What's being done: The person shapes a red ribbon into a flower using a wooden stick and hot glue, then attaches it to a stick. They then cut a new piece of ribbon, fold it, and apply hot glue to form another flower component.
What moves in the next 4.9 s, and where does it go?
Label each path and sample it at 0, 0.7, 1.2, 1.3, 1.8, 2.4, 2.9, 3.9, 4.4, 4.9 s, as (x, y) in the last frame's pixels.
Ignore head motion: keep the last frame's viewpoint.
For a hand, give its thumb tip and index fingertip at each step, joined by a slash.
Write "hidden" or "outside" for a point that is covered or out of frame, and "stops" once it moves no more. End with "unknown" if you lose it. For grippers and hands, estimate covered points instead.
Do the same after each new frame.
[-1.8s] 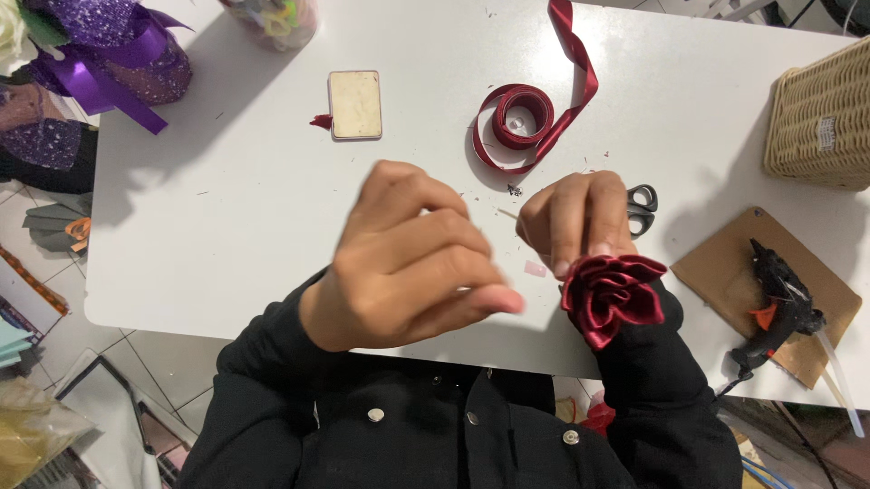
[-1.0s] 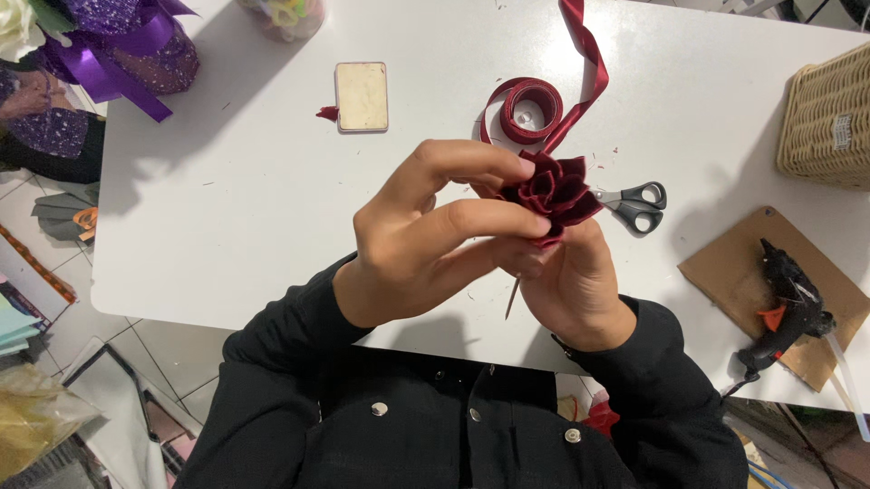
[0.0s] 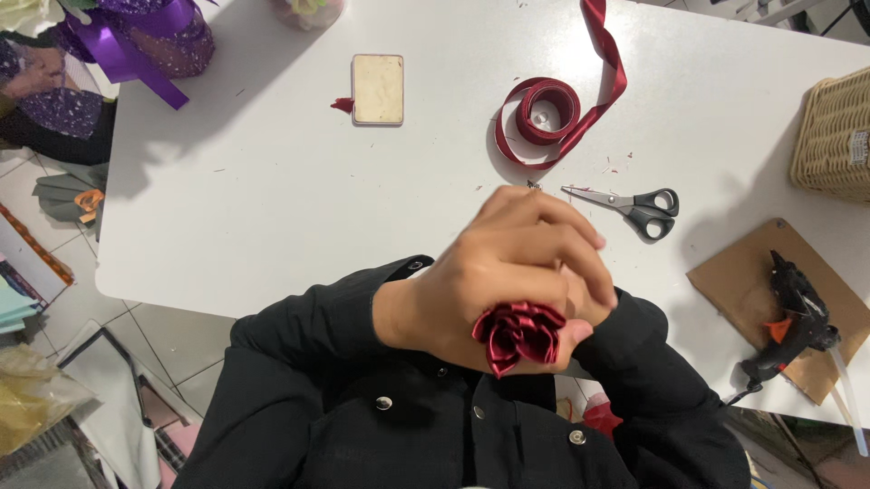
red ribbon rose on a wooden stick: (521, 336) (558, 344) (562, 348) (553, 348) (597, 328) (562, 227) (536, 210) (540, 250) (538, 252) (528, 207)
left hand: (590, 321)/(565, 323) (544, 359)/(562, 301) (556, 350)/(570, 272) (557, 353)/(566, 276) (541, 331)/(601, 248) (592, 257)/(608, 205) (572, 243)/(583, 213) (576, 257)/(598, 227) (579, 255)/(599, 231) (565, 222)/(586, 196)
right hand: (528, 258)/(534, 248) (565, 312)/(568, 307) (567, 312)/(569, 312) (558, 312)/(562, 314) (600, 292)/(597, 287) (589, 252)/(604, 238) (596, 249)/(593, 242) (578, 249)/(596, 247) (619, 244)/(614, 248) (631, 232)/(625, 242)

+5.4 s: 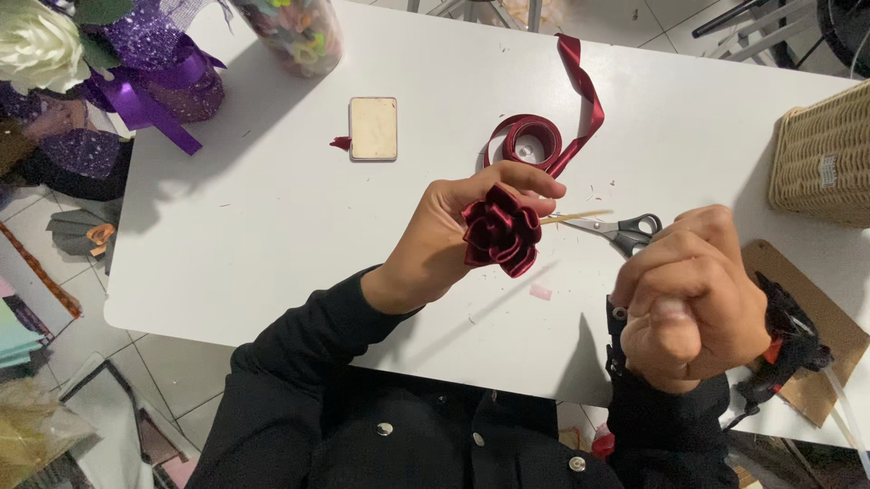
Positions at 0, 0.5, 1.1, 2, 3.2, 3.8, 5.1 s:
red ribbon rose on a wooden stick: (503, 230) (506, 231) (511, 233) (522, 256) (546, 279) (548, 310) (541, 283)
left hand: (529, 236)/(545, 214) (540, 239)/(563, 212) (548, 261)/(571, 215) (557, 265)/(581, 248) (541, 295)/(559, 246) (547, 301)/(562, 273) (567, 304)/(557, 247)
right hand: (674, 315)/(641, 304) (612, 222)/(591, 237) (655, 221)/(657, 219) (578, 245)/(584, 242) (617, 244)/(610, 254) (614, 229)/(609, 248) (514, 251)/(496, 237)

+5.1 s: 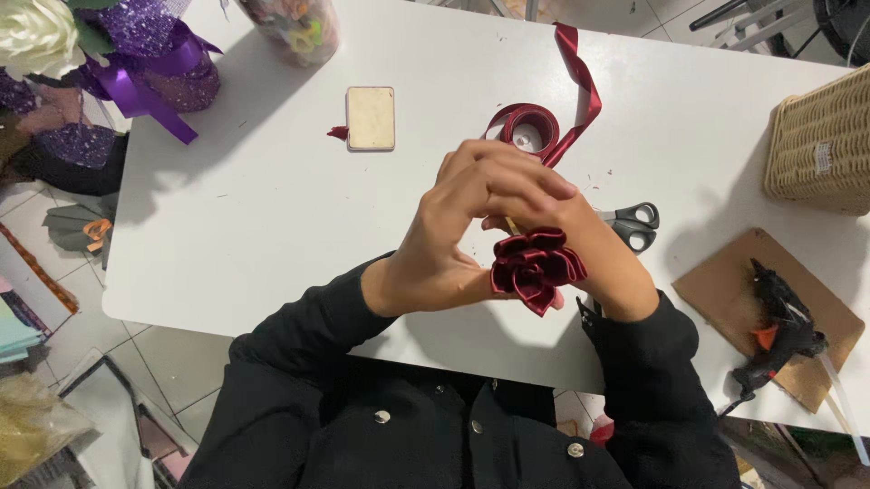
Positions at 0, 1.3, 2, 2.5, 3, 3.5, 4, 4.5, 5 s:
red ribbon rose on a wooden stick: (534, 266) (512, 160) (462, 166) (429, 201) (428, 253) (439, 265) (606, 162) (545, 291) (503, 295)
left hand: (558, 282)/(548, 227) (554, 224)/(562, 218) (552, 217)/(544, 220) (540, 202)/(551, 199) (525, 195)/(531, 218) (527, 194)/(533, 213) (505, 162)/(511, 163) (559, 283)/(565, 233) (530, 298)/(534, 275)
right hand: (508, 237)/(491, 223) (618, 155)/(588, 133) (603, 156)/(579, 151) (608, 186)/(602, 193) (605, 213)/(601, 222) (619, 217)/(615, 222) (573, 180)/(594, 174) (540, 195)/(518, 183) (508, 212)/(496, 215)

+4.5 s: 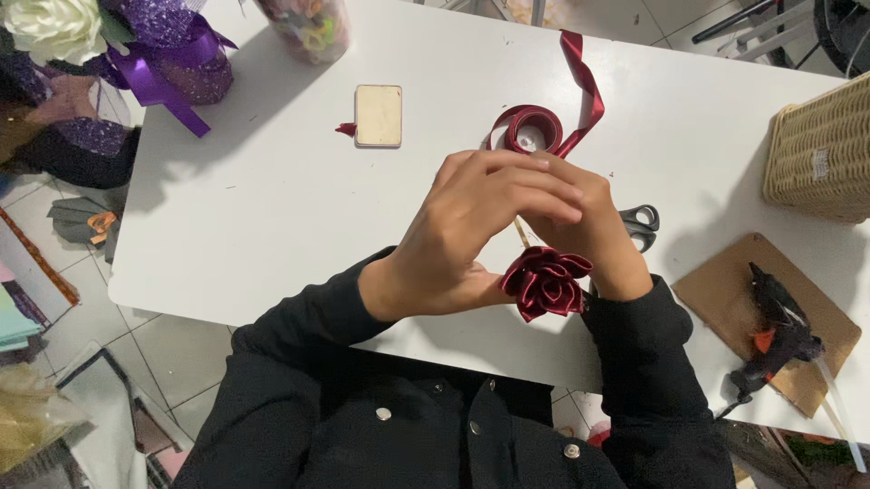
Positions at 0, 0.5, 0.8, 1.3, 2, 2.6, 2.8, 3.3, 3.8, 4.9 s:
red ribbon rose on a wooden stick: (546, 280) (506, 284) (518, 291) (505, 296) (510, 303) (518, 295) (527, 285) (530, 272) (524, 278) (572, 273)
left hand: (561, 266)/(568, 219) (532, 283)/(536, 261) (511, 274)/(534, 258) (510, 265)/(513, 269) (518, 271)/(542, 261) (525, 264)/(520, 268) (524, 274)/(536, 260) (515, 262)/(554, 240) (532, 280)/(546, 259) (526, 220)/(477, 213)
right hand: (543, 190)/(522, 178) (511, 206)/(500, 208) (505, 197)/(515, 217) (499, 199)/(498, 217) (513, 209)/(507, 219) (507, 213)/(508, 225) (527, 226)/(532, 232) (533, 225)/(538, 229) (519, 223)/(527, 229) (535, 200)/(531, 203)

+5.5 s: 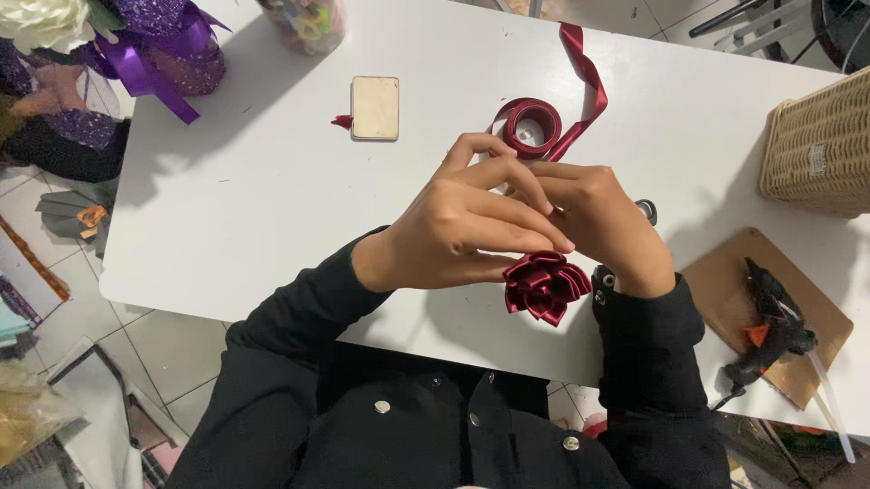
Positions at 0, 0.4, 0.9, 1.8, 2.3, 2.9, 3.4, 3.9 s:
red ribbon rose on a wooden stick: (545, 284) (544, 286) (537, 273) (472, 146) (456, 99) (452, 97) (451, 30) (459, 76)
left hand: (549, 266)/(563, 252) (532, 270)/(575, 248) (535, 254)/(551, 245) (405, 108)/(397, 100) (406, 110)/(400, 121) (403, 164)/(410, 158) (424, 100)/(413, 99) (372, 118)/(381, 121)
right hand: (522, 200)/(529, 212) (536, 212)/(525, 218) (525, 205)/(521, 214) (534, 208)/(521, 197) (454, 207)/(462, 163) (571, 113)/(567, 107) (549, 120)/(553, 118) (546, 114)/(549, 115)

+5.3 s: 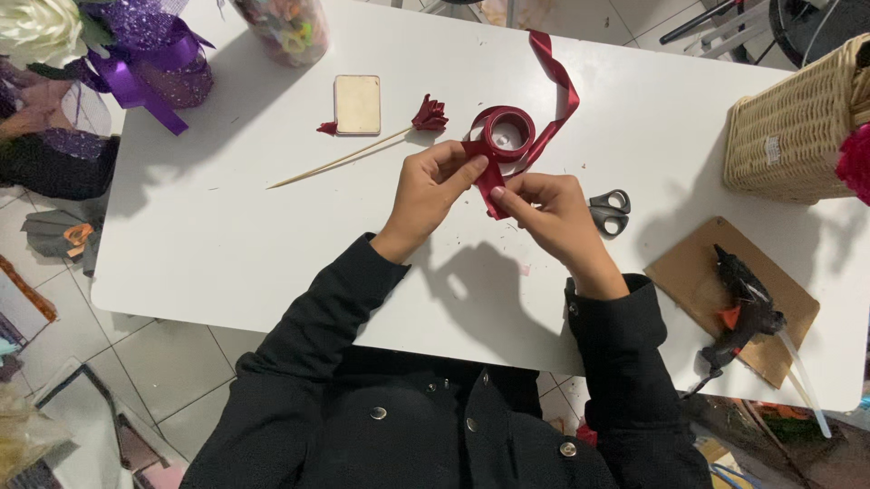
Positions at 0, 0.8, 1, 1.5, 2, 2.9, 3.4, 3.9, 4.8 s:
short cut piece of red ribbon: (488, 179) (501, 173) (497, 173) (512, 181) (507, 179) (486, 168) (495, 200) (509, 189) (508, 183)
left hand: (481, 164)/(483, 161) (496, 170)/(499, 164) (491, 176)/(493, 173) (510, 188)/(505, 177) (499, 187)/(490, 172) (478, 172)/(475, 177) (488, 203)/(486, 206) (500, 195)/(501, 188) (500, 181)/(500, 176)
right hand: (493, 189)/(493, 203) (497, 185)/(498, 178) (495, 189)/(501, 184) (512, 191)/(516, 199) (507, 191)/(515, 199) (490, 198)/(538, 161) (486, 209)/(490, 205) (499, 202)/(508, 202) (502, 190)/(506, 186)

